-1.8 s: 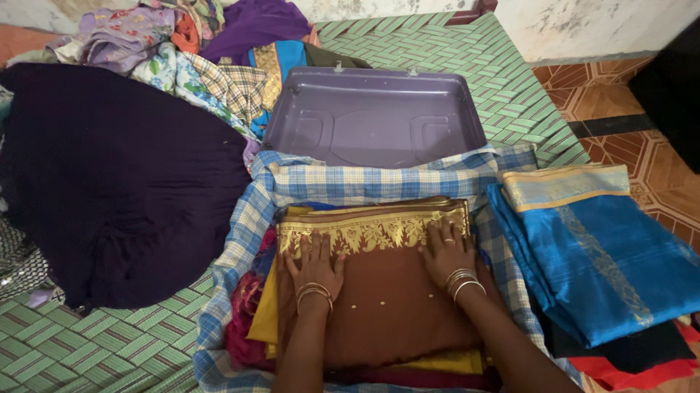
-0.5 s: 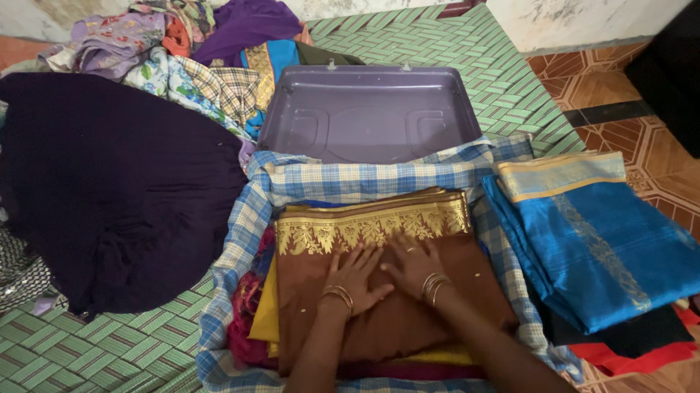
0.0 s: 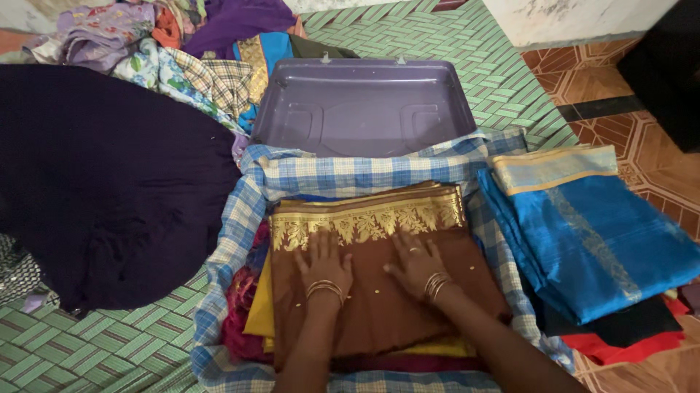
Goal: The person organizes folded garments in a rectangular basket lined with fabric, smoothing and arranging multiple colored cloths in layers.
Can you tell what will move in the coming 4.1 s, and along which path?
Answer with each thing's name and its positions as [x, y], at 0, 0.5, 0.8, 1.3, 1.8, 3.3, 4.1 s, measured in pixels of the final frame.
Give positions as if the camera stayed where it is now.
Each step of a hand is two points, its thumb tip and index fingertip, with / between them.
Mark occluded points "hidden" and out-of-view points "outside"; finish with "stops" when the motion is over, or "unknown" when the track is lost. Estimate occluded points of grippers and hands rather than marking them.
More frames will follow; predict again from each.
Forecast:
left hand: [350, 253]/[333, 229] [363, 263]/[354, 237] [352, 263]/[335, 237] [413, 320]/[393, 272] [358, 286]/[352, 257] [400, 348]/[388, 277] [352, 277]/[326, 255]
right hand: [386, 266]/[396, 233] [400, 276]/[418, 241] [429, 267]/[453, 237] [415, 312]/[409, 273] [422, 291]/[433, 258] [413, 296]/[417, 260] [406, 297]/[410, 260]

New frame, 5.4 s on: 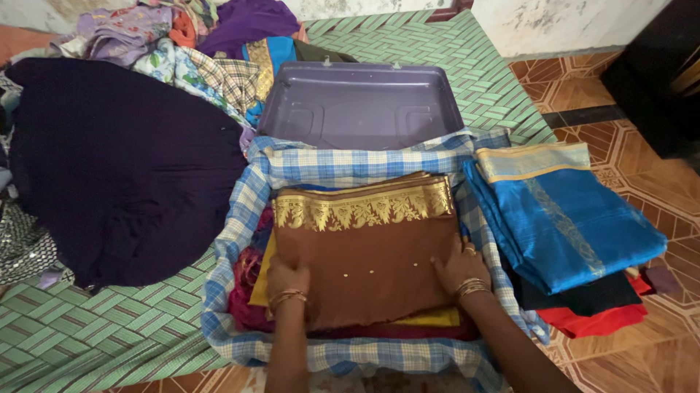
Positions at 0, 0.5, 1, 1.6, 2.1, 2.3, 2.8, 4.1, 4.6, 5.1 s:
brown saree with gold border: [370, 251] [371, 252] [361, 250] [345, 248] [362, 244] [379, 223] [385, 237] [396, 240] [386, 242] [386, 249]
left hand: [306, 257]/[278, 255] [300, 255]/[282, 256] [276, 247]/[271, 249] [264, 241]/[253, 238] [348, 230]/[323, 222] [402, 249]/[383, 216] [433, 288]/[422, 276] [374, 269]/[362, 236] [352, 269]/[341, 234] [377, 286]/[338, 241]
right hand: [434, 258]/[460, 232] [404, 280]/[405, 243] [385, 309]/[379, 271] [387, 308]/[378, 272] [390, 298]/[381, 272] [400, 274]/[400, 262] [415, 254]/[412, 247] [432, 255]/[441, 231] [417, 252]/[423, 225] [413, 270]/[422, 235]

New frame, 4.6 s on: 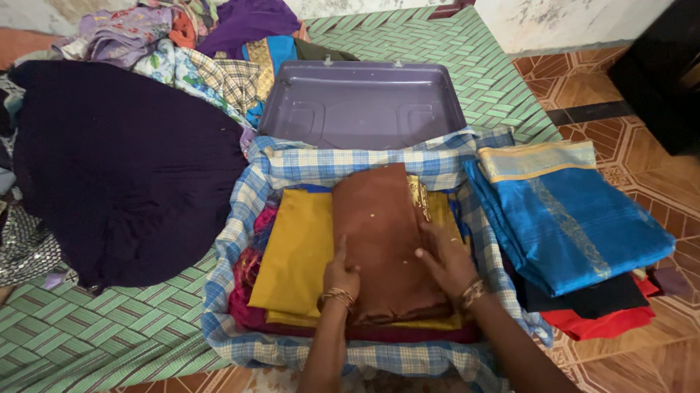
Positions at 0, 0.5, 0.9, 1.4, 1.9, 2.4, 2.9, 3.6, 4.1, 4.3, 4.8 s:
brown saree with gold border: [386, 242] [386, 250] [392, 250] [378, 242] [352, 232] [353, 233] [367, 225] [417, 240] [409, 246] [401, 246] [398, 240]
left hand: [353, 269]/[341, 234] [377, 286]/[339, 241] [376, 264]/[367, 240] [350, 255]/[336, 232] [338, 254]/[318, 238] [339, 251]/[325, 235] [305, 244]/[308, 241] [312, 232]/[342, 224] [340, 239]/[345, 239] [336, 247]/[344, 248] [344, 247]/[349, 248]
right hand: [418, 253]/[424, 225] [414, 270]/[424, 235] [425, 259]/[433, 227] [433, 245]/[439, 228] [397, 299]/[392, 256] [398, 290]/[385, 259] [428, 264]/[419, 249] [499, 212]/[480, 205] [467, 225]/[467, 222] [460, 230]/[470, 216] [459, 225]/[448, 219]

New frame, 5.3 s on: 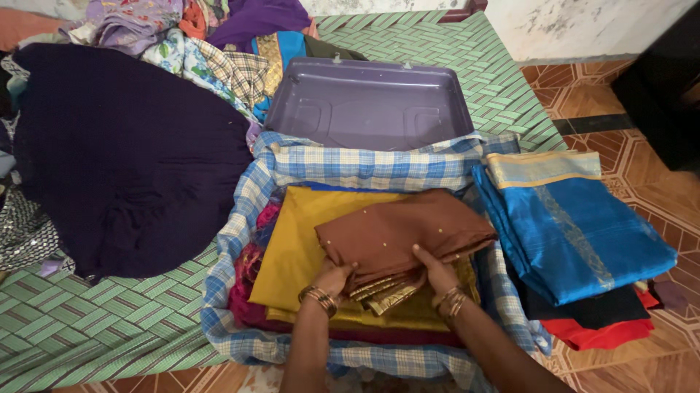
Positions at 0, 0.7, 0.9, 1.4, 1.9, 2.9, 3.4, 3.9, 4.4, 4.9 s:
brown saree with gold border: [402, 240] [490, 208] [566, 191] [603, 219] [607, 220] [596, 220] stops
mustard yellow folded cloth: [299, 249] [299, 249] [299, 249] [299, 249] [299, 249] [367, 252] stops
left hand: [355, 262]/[347, 252] [363, 256]/[354, 254] [374, 275]/[365, 265] [381, 284]/[369, 266] [396, 332]/[399, 274] [400, 318]/[398, 288] [403, 324]/[397, 286] [381, 296]/[389, 269] [375, 303]/[388, 274] [390, 316]/[382, 275]
right hand: [416, 247]/[414, 245] [511, 224]/[510, 214] [597, 202]/[597, 194] [620, 237]/[602, 230] [602, 236]/[577, 223] [440, 304]/[435, 294] [422, 321]/[407, 292] [443, 270]/[426, 257] [419, 328]/[404, 284] [406, 312]/[398, 287]

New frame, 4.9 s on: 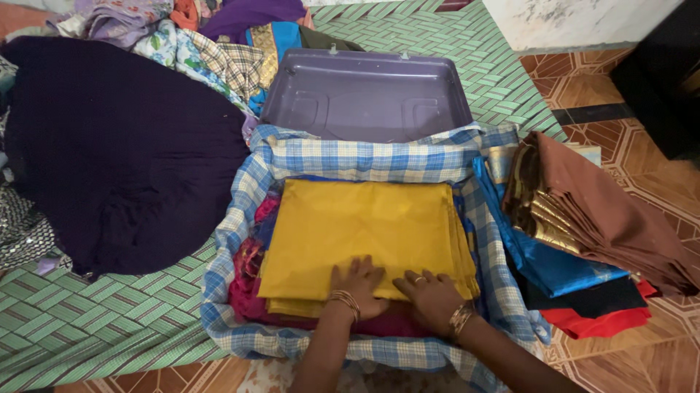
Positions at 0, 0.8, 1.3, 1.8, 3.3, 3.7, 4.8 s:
left hand: [390, 308]/[381, 269] [370, 293]/[383, 274] [383, 309]/[383, 272] [394, 310]/[383, 270] [379, 294]/[386, 272] [376, 269]/[376, 260] [382, 277]/[383, 256]
right hand: [406, 304]/[397, 280] [405, 319]/[391, 276] [410, 317]/[392, 279] [410, 294]/[403, 278] [413, 288]/[403, 270] [408, 293]/[400, 256] [414, 278]/[405, 266]

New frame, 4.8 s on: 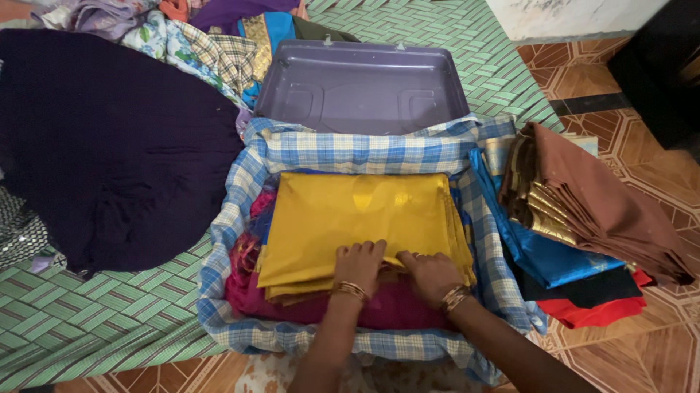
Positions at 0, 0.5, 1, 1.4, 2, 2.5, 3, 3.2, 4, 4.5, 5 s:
mustard yellow folded cloth: [364, 229] [366, 222] [373, 212] [366, 224] [379, 238] [395, 236] [409, 224] [410, 229] [417, 228] [424, 230] [382, 240]
left hand: [380, 269]/[381, 248] [331, 239]/[332, 227] [295, 226]/[260, 232] [253, 243]/[281, 222] [313, 243]/[310, 227] [346, 259]/[351, 221] [412, 244]/[425, 212] [444, 260]/[428, 220] [395, 246]/[385, 241] [403, 252]/[384, 230] [347, 249]/[340, 225]
right hand: [411, 270]/[403, 258] [420, 270]/[407, 244] [424, 250]/[425, 230] [427, 271]/[402, 258] [417, 286]/[393, 284] [401, 316]/[394, 285] [454, 221]/[429, 232] [445, 230]/[431, 237] [465, 240]/[467, 219] [467, 240]/[462, 231] [415, 272]/[411, 260]

